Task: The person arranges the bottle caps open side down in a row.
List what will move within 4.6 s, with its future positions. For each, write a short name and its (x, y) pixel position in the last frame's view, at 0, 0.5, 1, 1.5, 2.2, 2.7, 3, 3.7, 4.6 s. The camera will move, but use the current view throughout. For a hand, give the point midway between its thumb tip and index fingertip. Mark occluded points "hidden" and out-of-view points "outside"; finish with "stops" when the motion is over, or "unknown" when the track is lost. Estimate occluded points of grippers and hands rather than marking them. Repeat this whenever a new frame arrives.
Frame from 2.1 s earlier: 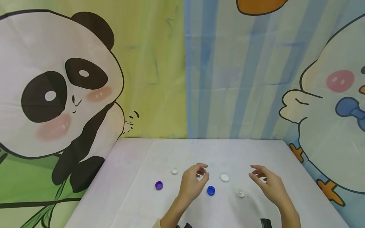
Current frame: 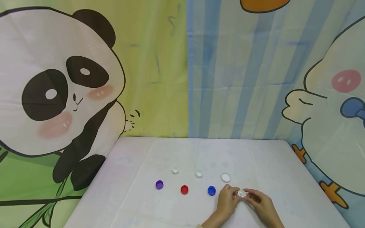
white bottle cap: (242, 193) (241, 187) (241, 180) (237, 180) (234, 182) (233, 184) stops
left hand: (240, 194) (241, 188) (239, 182) (235, 182) (231, 181) (230, 184) (230, 184) (232, 185) (233, 186)
right hand: (243, 195) (244, 189) (244, 182) (239, 183) stops

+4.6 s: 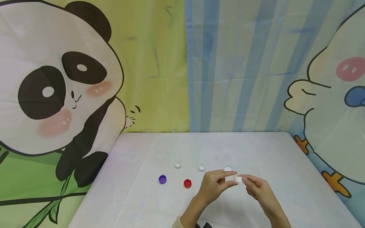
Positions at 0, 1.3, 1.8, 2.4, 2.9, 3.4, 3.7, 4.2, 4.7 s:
white bottle cap: (238, 179) (247, 177) (246, 182) (246, 185) stops
left hand: (236, 180) (245, 178) (245, 183) (245, 186) (245, 187) (243, 187) (238, 184) (212, 178) (212, 182)
right hand: (241, 178) (248, 179) (248, 184) (247, 186) (247, 187) (247, 187) (246, 184) (219, 182) (216, 184)

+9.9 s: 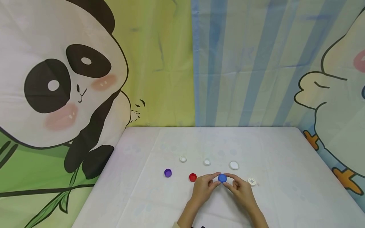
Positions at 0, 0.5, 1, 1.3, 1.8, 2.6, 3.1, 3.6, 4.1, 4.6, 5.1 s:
red bottle cap: (193, 177) (193, 177) (193, 177) (193, 177) (193, 177) (193, 177) (196, 175) (204, 181) (207, 181) stops
left hand: (220, 179) (219, 180) (219, 180) (217, 180) (187, 175) (189, 178) (192, 176) (200, 182) (202, 183) stops
right hand: (223, 180) (222, 181) (223, 181) (224, 180) (206, 177) (194, 179) (196, 177) (205, 184) (208, 185) stops

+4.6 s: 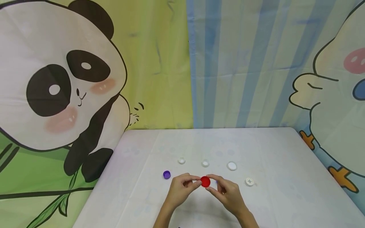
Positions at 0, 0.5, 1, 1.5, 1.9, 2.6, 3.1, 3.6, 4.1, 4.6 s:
red bottle cap: (205, 182) (205, 183) (202, 181) (206, 184) (206, 185) (205, 182) (199, 178) (191, 173) (190, 177) (190, 180)
left hand: (200, 182) (200, 185) (199, 183) (201, 187) (201, 187) (201, 184) (195, 179) (189, 175) (187, 179) (188, 181)
right hand: (206, 185) (206, 186) (205, 186) (208, 186) (207, 186) (207, 184) (199, 180) (191, 175) (190, 179) (190, 181)

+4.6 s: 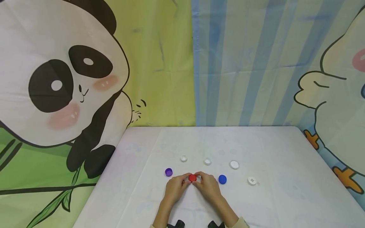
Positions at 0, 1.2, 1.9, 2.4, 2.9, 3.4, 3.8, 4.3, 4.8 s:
purple bottle cap: (169, 172) (169, 172) (169, 172) (170, 172) (172, 168) (176, 164) (183, 165) (195, 176) (199, 179)
left hand: (190, 179) (166, 170) (165, 173) (166, 174) (168, 170) (172, 166) (179, 167) (190, 178) (195, 180)
right hand: (192, 179) (172, 169) (171, 173) (170, 174) (172, 169) (175, 165) (183, 167) (194, 178) (199, 181)

